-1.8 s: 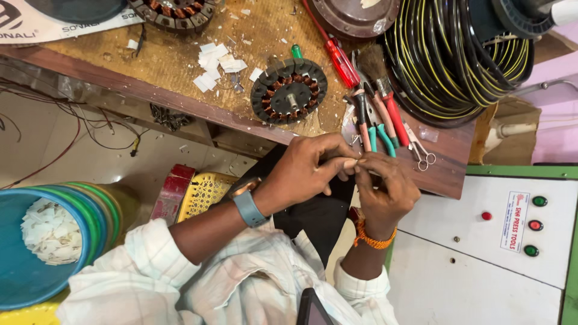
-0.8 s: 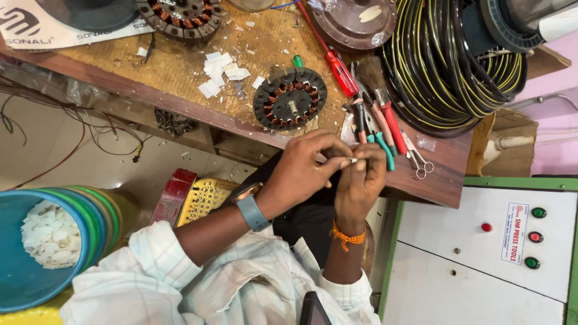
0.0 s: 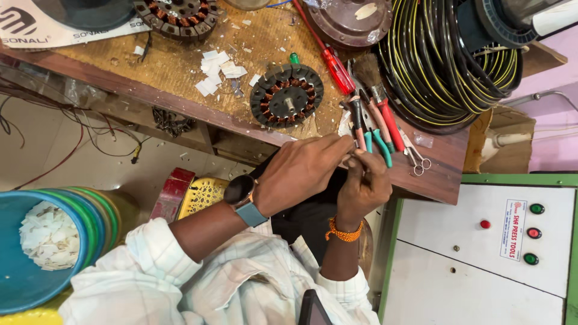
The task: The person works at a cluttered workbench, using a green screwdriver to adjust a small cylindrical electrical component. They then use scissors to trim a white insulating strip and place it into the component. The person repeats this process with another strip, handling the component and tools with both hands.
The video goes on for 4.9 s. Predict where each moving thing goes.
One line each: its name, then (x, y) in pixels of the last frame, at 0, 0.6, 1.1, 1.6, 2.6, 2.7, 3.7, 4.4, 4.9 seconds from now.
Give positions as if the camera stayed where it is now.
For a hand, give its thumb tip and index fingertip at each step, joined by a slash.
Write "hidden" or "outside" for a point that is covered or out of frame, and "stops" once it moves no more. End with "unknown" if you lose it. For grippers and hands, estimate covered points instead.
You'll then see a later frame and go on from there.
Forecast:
round motor stator with copper windings and shaft: (286, 96) (286, 96) (286, 96) (286, 96) (286, 96) (286, 96) (287, 107) (298, 109) (309, 113)
small folded white insulating strip: (349, 159) (352, 164) (353, 162) (343, 164) hidden hidden (311, 127) (323, 136) (336, 119)
left hand: (335, 160)/(344, 147) (348, 164)/(347, 161) (347, 167)/(335, 157) (343, 160)/(337, 153) (314, 177)/(327, 170) (315, 176)/(335, 170) (304, 123)/(303, 79) (301, 123)/(304, 101) (313, 122)/(310, 100)
right hand: (353, 154)/(360, 151) (350, 164)/(359, 166) (358, 163)/(358, 157) (346, 164)/(354, 158) (336, 180)/(333, 178) (334, 177)/(330, 177) (312, 124)/(316, 123) (323, 131)/(331, 130) (341, 121)/(351, 118)

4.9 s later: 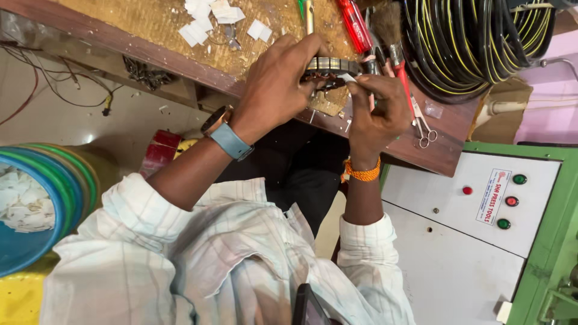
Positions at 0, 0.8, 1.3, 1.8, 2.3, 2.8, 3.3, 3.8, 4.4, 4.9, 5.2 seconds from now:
round motor stator with copper windings and shaft: (330, 69) (329, 69) (329, 73) (329, 74) (321, 73) (310, 74) (313, 69) (313, 83) stops
small folded white insulating strip: (347, 79) (336, 77) (336, 80) (333, 83) (329, 82) (327, 77) (325, 73) (321, 84) (318, 87) (314, 90) (312, 89)
left hand: (319, 81)/(319, 52) (313, 81)/(320, 54) (331, 90)/(325, 66) (325, 88)/(324, 58) (326, 86)/(323, 60) (319, 87)/(324, 54) (322, 78)/(314, 47) (311, 91)/(322, 59) (318, 99)/(309, 64) (316, 96)/(302, 68) (314, 97)/(301, 67)
right hand: (353, 82)/(365, 79) (342, 80)/(346, 74) (344, 86)/(346, 81) (345, 86)/(344, 83) (341, 85)/(338, 82) (327, 90)/(323, 78) (335, 75)/(335, 74) (320, 84)/(359, 66) (323, 95)/(334, 65) (312, 94)/(325, 68) (312, 92)/(322, 69)

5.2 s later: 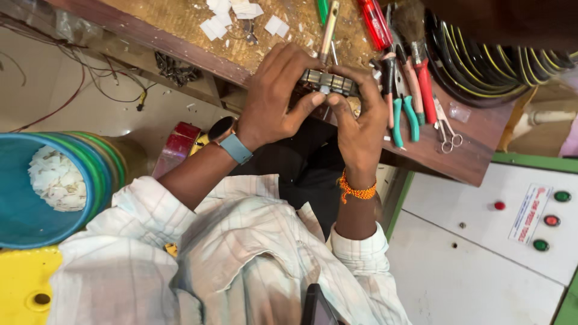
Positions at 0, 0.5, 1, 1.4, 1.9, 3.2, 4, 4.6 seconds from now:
round motor stator with copper windings and shaft: (327, 82) (326, 83) (326, 87) (325, 89) (324, 106) (330, 72) (333, 88) (329, 82)
green-handled screwdriver: (324, 16) (324, 16) (324, 16) (324, 16) (324, 16) (340, 34) (405, 107) (378, 104)
left hand: (326, 97)/(314, 67) (324, 98)/(313, 65) (323, 100)/(314, 69) (324, 101)/(313, 75) (316, 116)/(313, 84) (322, 95)/(320, 57) (323, 105)/(337, 73) (328, 99)/(338, 56)
right hand: (324, 92)/(336, 70) (326, 94)/(336, 69) (328, 96)/(335, 73) (330, 95)/(339, 80) (329, 113)/(343, 85) (341, 25)/(346, 3) (402, 103)/(453, 83) (368, 98)/(406, 94)

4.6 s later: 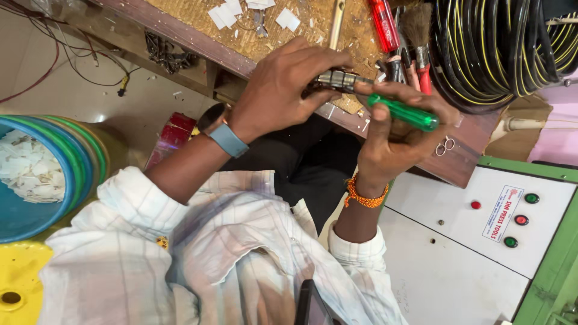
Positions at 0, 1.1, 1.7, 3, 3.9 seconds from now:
round motor stator with copper windings and shaft: (338, 81) (336, 89) (334, 110) stops
green-handled screwdriver: (390, 107) (412, 145) (390, 151) (383, 137) (378, 114)
left hand: (335, 99)/(349, 55) (336, 103)/(334, 65) (326, 138)/(331, 109) (332, 131)/(339, 105) (337, 121)/(337, 100)
right hand: (378, 101)/(416, 99) (409, 145)/(413, 128) (383, 153)/(398, 148) (375, 136)/(395, 128) (360, 113)/(380, 99)

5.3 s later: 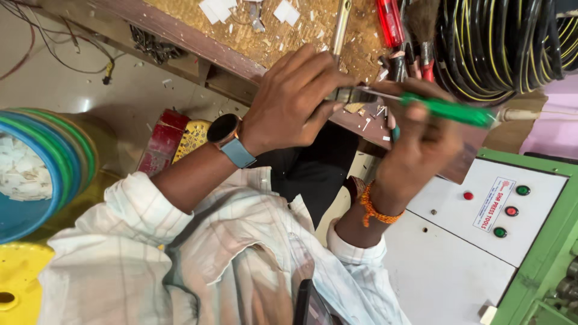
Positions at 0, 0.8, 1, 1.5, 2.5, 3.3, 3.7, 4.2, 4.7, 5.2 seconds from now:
round motor stator with copper windings and shaft: (345, 94) (341, 71) (353, 78) (347, 77) (352, 69) (345, 71) (344, 65) (357, 77) (350, 74) (340, 56)
green-handled screwdriver: (429, 106) (449, 129) (446, 121) (432, 120) (471, 128) (457, 114) (440, 113) (386, 61) outside outside
left hand: (334, 107)/(347, 79) (332, 85)/(351, 33) (338, 90)/(375, 19) (341, 90)/(370, 19) (339, 86)/(358, 54) (337, 88)/(354, 59) (344, 78)/(351, 49) (350, 100)/(356, 58) (348, 88)/(363, 58) (333, 68)/(341, 40)
right hand: (427, 104)/(414, 89) (446, 127)/(433, 99) (436, 118)/(426, 92) (416, 108)/(409, 82) (426, 117)/(416, 92) (424, 100)/(410, 85) (414, 96)/(419, 94) (401, 78)/(396, 67) (360, 88)/(365, 59) (341, 66)/(346, 43)

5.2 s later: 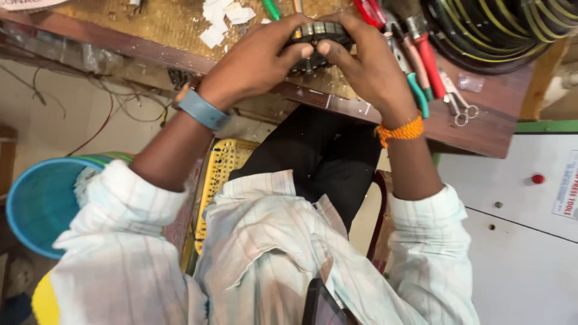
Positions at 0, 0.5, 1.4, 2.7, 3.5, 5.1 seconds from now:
round motor stator with copper windings and shaft: (316, 38) (316, 16) (296, 18) stops
white insulating paper piece: (210, 37) (210, 37) (212, 24) (194, 51) (198, 54) hidden
left hand: (309, 50)/(312, 22) outside (210, 52)/(212, 24) (201, 70)/(198, 50) (194, 60)/(194, 49) unknown
right hand: (315, 45)/(318, 24) (333, 4)/outside (415, 77)/(408, 73) (472, 103)/(463, 99) (457, 110)/(445, 107) (479, 113)/(477, 111)

